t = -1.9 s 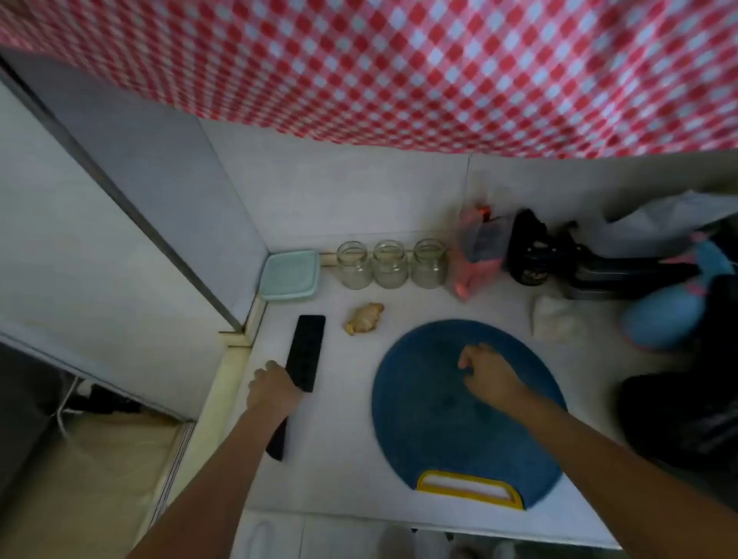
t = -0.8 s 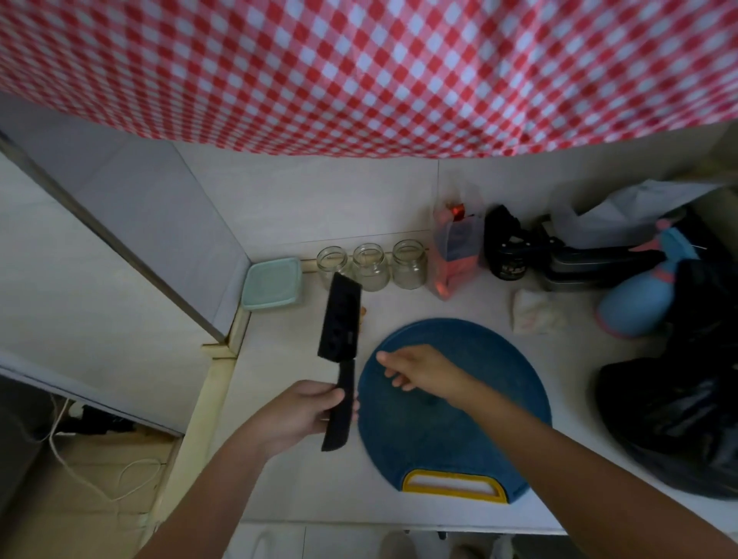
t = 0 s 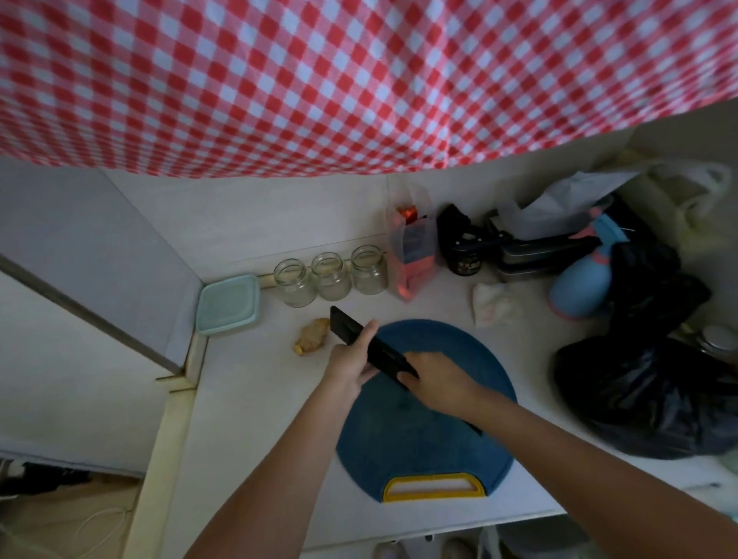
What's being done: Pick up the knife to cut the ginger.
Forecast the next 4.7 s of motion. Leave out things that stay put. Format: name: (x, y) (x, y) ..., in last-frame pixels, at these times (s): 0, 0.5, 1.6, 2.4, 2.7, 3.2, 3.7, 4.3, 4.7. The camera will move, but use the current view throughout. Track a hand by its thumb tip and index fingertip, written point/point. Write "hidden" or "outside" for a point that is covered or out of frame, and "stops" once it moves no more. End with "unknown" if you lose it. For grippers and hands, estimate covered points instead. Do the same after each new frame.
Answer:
black kitchen knife: (401, 369) (394, 383) (453, 357) (454, 384) (450, 386) (454, 385) (446, 394) (434, 382) (433, 380)
black perforated knife sheath: (364, 340) (281, 340) (241, 380) stops
ginger root: (312, 335) (312, 335) (309, 328) (410, 386) stops
left hand: (377, 319)/(375, 339) (283, 318)/(283, 334) (328, 342)/(314, 325) (421, 406)/(408, 374) (398, 385)/(394, 369) (409, 405)/(399, 365) (416, 394)/(395, 362) (421, 396)/(386, 366) (421, 395)/(385, 366)
right hand: (396, 371)/(404, 382) (392, 388)/(399, 389) (455, 368)/(469, 377) (459, 380)/(475, 415) (457, 382)/(470, 417) (460, 379)/(474, 413) (454, 385)/(466, 421) (436, 369)/(448, 407) (435, 365)/(446, 403)

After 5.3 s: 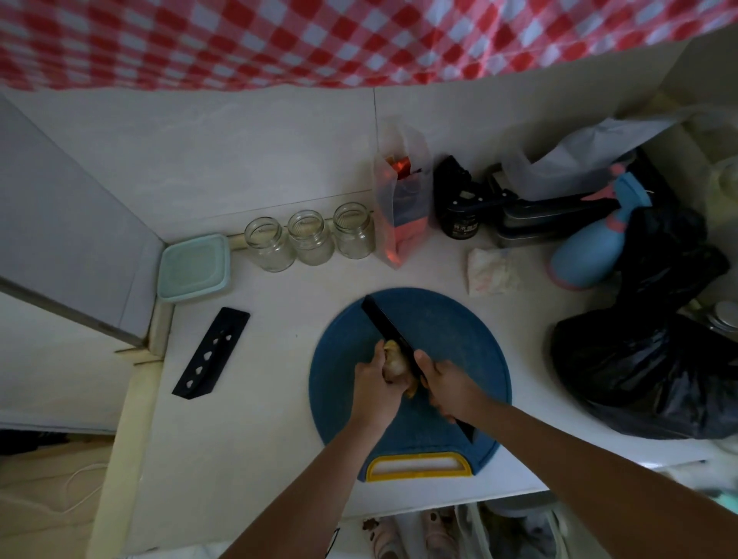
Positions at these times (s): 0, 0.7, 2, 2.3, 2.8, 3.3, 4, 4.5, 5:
black kitchen knife: (414, 363) (419, 354) (459, 362) (439, 393) (404, 404) (403, 404) (390, 388) (392, 389) (392, 403)
ginger root: (395, 364) (381, 381) (374, 397) (367, 397) (372, 397) (369, 396) stops
left hand: (409, 374)/(380, 336) (390, 399)/(377, 369) (375, 408)/(370, 377) (374, 413)/(354, 381) (383, 408)/(374, 385) (381, 405)/(372, 389) (382, 405)/(371, 385) (383, 406)/(374, 383) (382, 406)/(371, 390)
right hand: (415, 349)/(428, 390) (421, 335)/(432, 376) (460, 348)/(474, 391) (443, 383)/(459, 427) (417, 414)/(433, 432) (411, 420)/(422, 430) (396, 391)/(409, 416) (404, 392)/(417, 420) (404, 416)/(413, 430)

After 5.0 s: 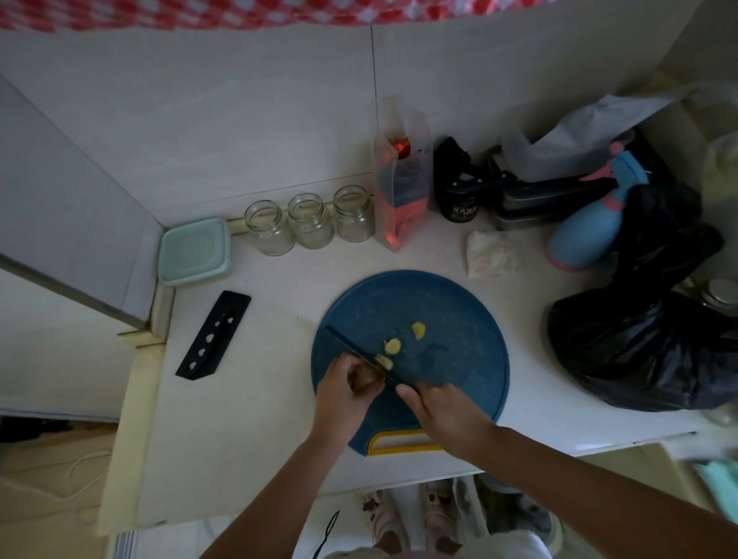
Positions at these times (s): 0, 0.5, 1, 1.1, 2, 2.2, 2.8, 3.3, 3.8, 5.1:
black kitchen knife: (393, 378) (394, 375) (389, 366) (388, 365) (392, 378) (393, 379) (393, 367) (395, 349) (409, 341) (394, 381)
right hand: (405, 389)/(413, 405) (406, 385)/(410, 402) (397, 361)/(398, 380) (396, 361)/(405, 384) (414, 392)/(412, 394) (411, 391)/(411, 398) (394, 365)/(408, 393) (389, 345)/(408, 360) (416, 361)/(414, 361) (400, 394)/(411, 383)

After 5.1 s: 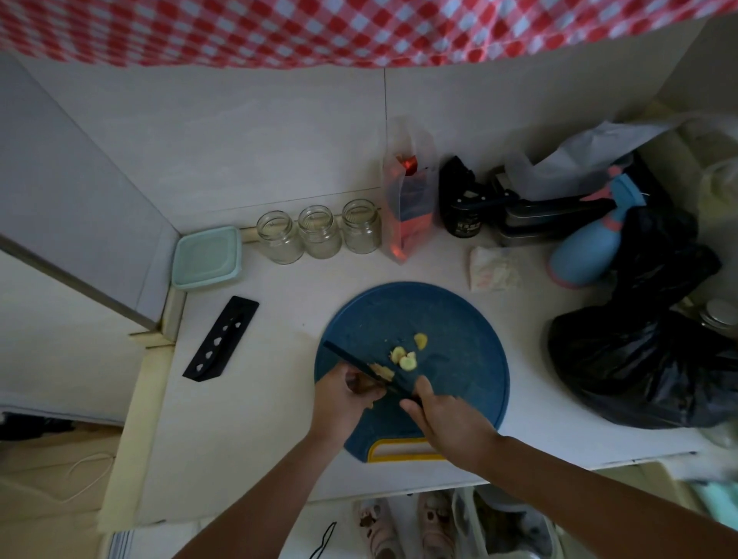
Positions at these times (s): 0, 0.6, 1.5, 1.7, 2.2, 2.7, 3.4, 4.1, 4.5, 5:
black kitchen knife: (395, 388) (388, 379) (384, 366) (394, 361) (411, 354) (393, 387) (392, 386) (388, 379) (389, 376) (389, 372)
right hand: (400, 400)/(412, 392) (391, 389)/(396, 384) (386, 367)/(390, 362) (389, 371)/(394, 357) (406, 358)/(416, 372) (395, 398)/(405, 383) (396, 396)/(403, 387) (392, 381)/(394, 376) (392, 380)/(395, 377) (386, 374)/(381, 348)

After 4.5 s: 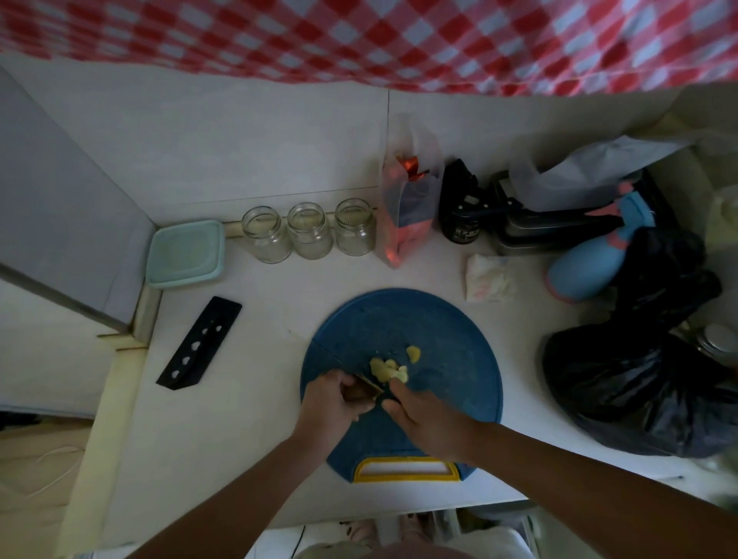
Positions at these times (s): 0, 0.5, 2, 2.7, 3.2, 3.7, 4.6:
black kitchen knife: (379, 393) (380, 389) (381, 395) (382, 401) (372, 391) (368, 385) (389, 376)
right hand: (383, 399)/(385, 394) (377, 392)/(373, 362) (388, 404)/(394, 394) (386, 410)/(390, 403) (374, 395)/(377, 386) (369, 389)/(369, 380) (385, 382)/(386, 381)

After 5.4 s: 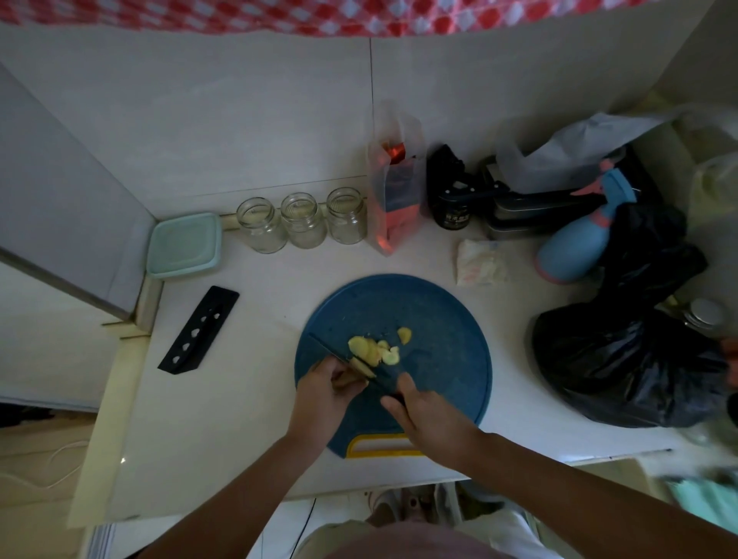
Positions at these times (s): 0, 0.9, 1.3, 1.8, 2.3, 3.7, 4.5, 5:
black kitchen knife: (379, 386) (375, 383) (369, 376) (367, 371) (373, 373) (371, 360) (393, 356) (396, 376)
ginger root: (349, 376) (349, 376) (347, 374) (346, 377) (351, 374) (352, 374) (365, 374) (365, 374)
left hand: (365, 383)/(356, 373) (366, 384)/(356, 372) (367, 384)/(355, 372) (366, 379)/(351, 372) (368, 382)/(353, 374) (365, 379)/(351, 368) (378, 375)/(365, 364) (382, 380)/(363, 374)
right hand: (383, 398)/(393, 395) (377, 392)/(383, 391) (372, 385)/(377, 385) (366, 374)/(373, 377) (380, 374)/(401, 409) (365, 336)/(391, 382) (394, 356)/(404, 374) (417, 396)/(416, 387)

